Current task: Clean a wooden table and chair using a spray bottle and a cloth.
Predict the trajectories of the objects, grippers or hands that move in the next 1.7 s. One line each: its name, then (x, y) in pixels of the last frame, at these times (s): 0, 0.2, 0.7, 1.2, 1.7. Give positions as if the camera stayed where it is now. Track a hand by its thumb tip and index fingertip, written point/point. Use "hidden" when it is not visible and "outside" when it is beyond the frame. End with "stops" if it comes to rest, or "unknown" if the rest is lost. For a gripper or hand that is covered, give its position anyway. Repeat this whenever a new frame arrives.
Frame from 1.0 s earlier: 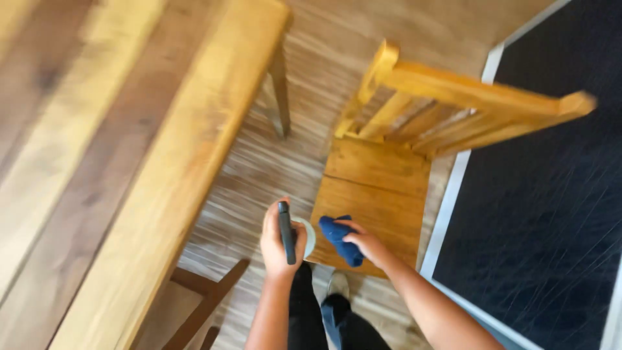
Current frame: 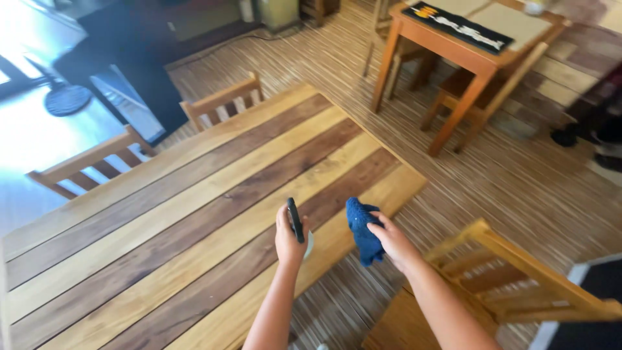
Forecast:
blue cloth: (363, 230) (344, 211) (287, 195) (297, 204) (295, 204)
left hand: (306, 218)/(286, 205) (301, 219)/(281, 208) (312, 222)/(300, 207) (308, 226)/(302, 208) (271, 245)/(250, 219)
right hand: (373, 224)/(368, 213) (359, 203)/(360, 191) (314, 176)/(308, 170) (317, 202)/(312, 197) (342, 215)/(337, 203)

